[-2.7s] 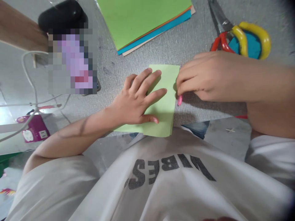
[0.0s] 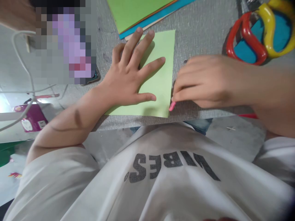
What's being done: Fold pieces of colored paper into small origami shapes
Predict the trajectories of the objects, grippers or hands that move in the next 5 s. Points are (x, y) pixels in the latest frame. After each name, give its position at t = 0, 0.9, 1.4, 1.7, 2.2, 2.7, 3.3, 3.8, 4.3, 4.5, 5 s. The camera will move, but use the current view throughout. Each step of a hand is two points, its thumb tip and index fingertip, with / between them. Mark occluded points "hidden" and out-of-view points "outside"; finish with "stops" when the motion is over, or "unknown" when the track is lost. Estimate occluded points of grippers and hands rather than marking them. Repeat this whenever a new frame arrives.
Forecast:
light green paper sheet: (151, 85) (154, 85) (152, 85) (150, 87) (145, 89) (146, 87) (147, 86) (164, 91) (179, 106) (175, 101) (152, 98)
small pink utility knife: hidden (164, 110) (167, 107) (170, 104) (169, 97) (167, 54) (177, 11) (204, 20) (208, 20) stops
left hand: (154, 106)/(163, 62) (157, 103)/(163, 64) (156, 102)/(164, 61) (156, 94)/(160, 64) (160, 117)/(168, 110) (160, 115)/(169, 110) (161, 115)/(171, 109) (160, 121)/(175, 115) (143, 88)/(142, 83) (143, 77)/(128, 45) (137, 79)/(148, 64)

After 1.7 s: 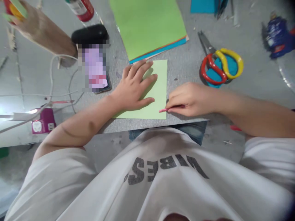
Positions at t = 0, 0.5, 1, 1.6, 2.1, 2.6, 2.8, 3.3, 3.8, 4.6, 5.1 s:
light green paper sheet: (150, 97) (146, 98) (147, 97) (148, 96) (161, 100) (172, 106) (170, 104) (151, 106) (155, 110) (155, 108) (154, 103)
light green paper strip: hidden hidden hidden hidden hidden hidden hidden (177, 107) (180, 109) (177, 107) (175, 99)
small pink utility knife: (166, 110) (165, 105) (163, 74) (168, 50) (186, 55) (189, 56) stops
left hand: (155, 102)/(158, 81) (159, 122)/(165, 115) (158, 119)/(166, 116) (159, 119)/(168, 115) (158, 126)/(171, 120) (146, 95)/(146, 90) (146, 88)/(137, 67) (140, 90)/(149, 80) (153, 105)/(157, 90) (152, 106)/(157, 92) (153, 104)/(156, 89)
right hand: (167, 108)/(169, 113) (166, 105)/(176, 106) (160, 75)/(171, 78) (165, 57)/(172, 60) (182, 58)/(182, 57) (167, 100)/(149, 102) (157, 91)/(154, 86) (167, 86)/(160, 73) (170, 86)/(161, 87) (169, 77)/(168, 81) (169, 73)/(171, 71)

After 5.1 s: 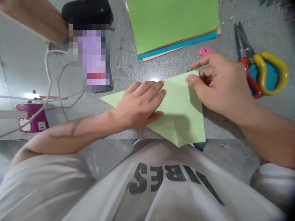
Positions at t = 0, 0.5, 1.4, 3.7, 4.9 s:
light green paper sheet: (161, 110) (161, 112) (155, 104) (141, 92) (136, 91)
light green paper strip: (187, 109) (186, 110) (186, 103) (187, 100) (185, 87)
left hand: (161, 112)/(166, 95) (158, 109)/(167, 93) (161, 115)/(166, 98) (161, 118)/(168, 120) (158, 117)/(175, 123)
right hand: (186, 77)/(188, 74) (189, 83)/(187, 72) (183, 89)/(185, 87) (184, 107)/(188, 97) (182, 114)/(198, 112)

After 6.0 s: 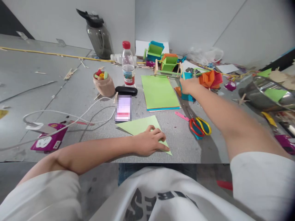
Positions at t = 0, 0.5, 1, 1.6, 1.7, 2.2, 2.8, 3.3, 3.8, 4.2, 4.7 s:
light green paper sheet: (145, 128) (144, 127) (145, 127) (155, 134) (155, 132) (159, 135) (162, 127) (166, 123) (165, 110) (167, 111) (168, 114)
light green paper strip: (188, 77) (187, 77) (186, 77) (186, 83) stops
left hand: (161, 147)/(168, 151) (159, 147)/(168, 150) (158, 146)/(166, 149) (157, 135)/(154, 122) (153, 127)/(144, 113) (153, 124)/(148, 116) (150, 126)/(148, 112) (154, 124)/(149, 115) (154, 119)/(147, 111) (156, 118)/(148, 114) (155, 119)/(149, 114)

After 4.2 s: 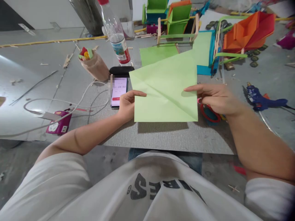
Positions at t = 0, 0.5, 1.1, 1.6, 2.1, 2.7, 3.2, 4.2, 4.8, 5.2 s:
light green paper sheet: (167, 91) (168, 95) (169, 85) (169, 95) (166, 91) (162, 94) (164, 98) (165, 127) (163, 117) (166, 118)
left hand: (151, 101)/(145, 98) (151, 103)/(146, 97) (145, 98)/(145, 98) (146, 107)/(143, 99) (147, 104)/(139, 102) (145, 96)/(132, 101) (147, 105)/(136, 87) (169, 112)/(162, 113) (158, 106)/(146, 97) (164, 113)/(164, 121)
right hand: (189, 103)/(181, 92) (184, 101)/(179, 95) (188, 103)/(183, 94) (186, 99)/(189, 80) (185, 99)/(190, 100) (180, 95)/(192, 79) (182, 92)/(190, 82) (165, 113)/(166, 111) (174, 106)/(174, 100) (178, 101)/(182, 112)

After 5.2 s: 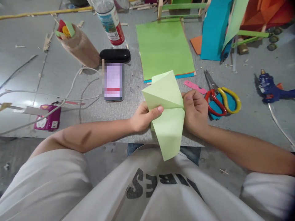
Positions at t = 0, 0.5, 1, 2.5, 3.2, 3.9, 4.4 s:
light green paper sheet: (167, 113) (172, 115) (170, 105) (164, 116) (165, 124) stops
left hand: (165, 107)/(164, 115) (175, 141)/(175, 125) (169, 112)/(168, 113) (165, 102)/(159, 99) (166, 101)/(157, 108) (165, 99)/(157, 109) (163, 97)/(148, 110)
right hand: (183, 93)/(185, 105) (189, 89)/(183, 97) (183, 89)/(169, 93) (159, 117)/(164, 105) (160, 113)/(166, 108) (168, 101)/(181, 112) (178, 92)/(180, 107)

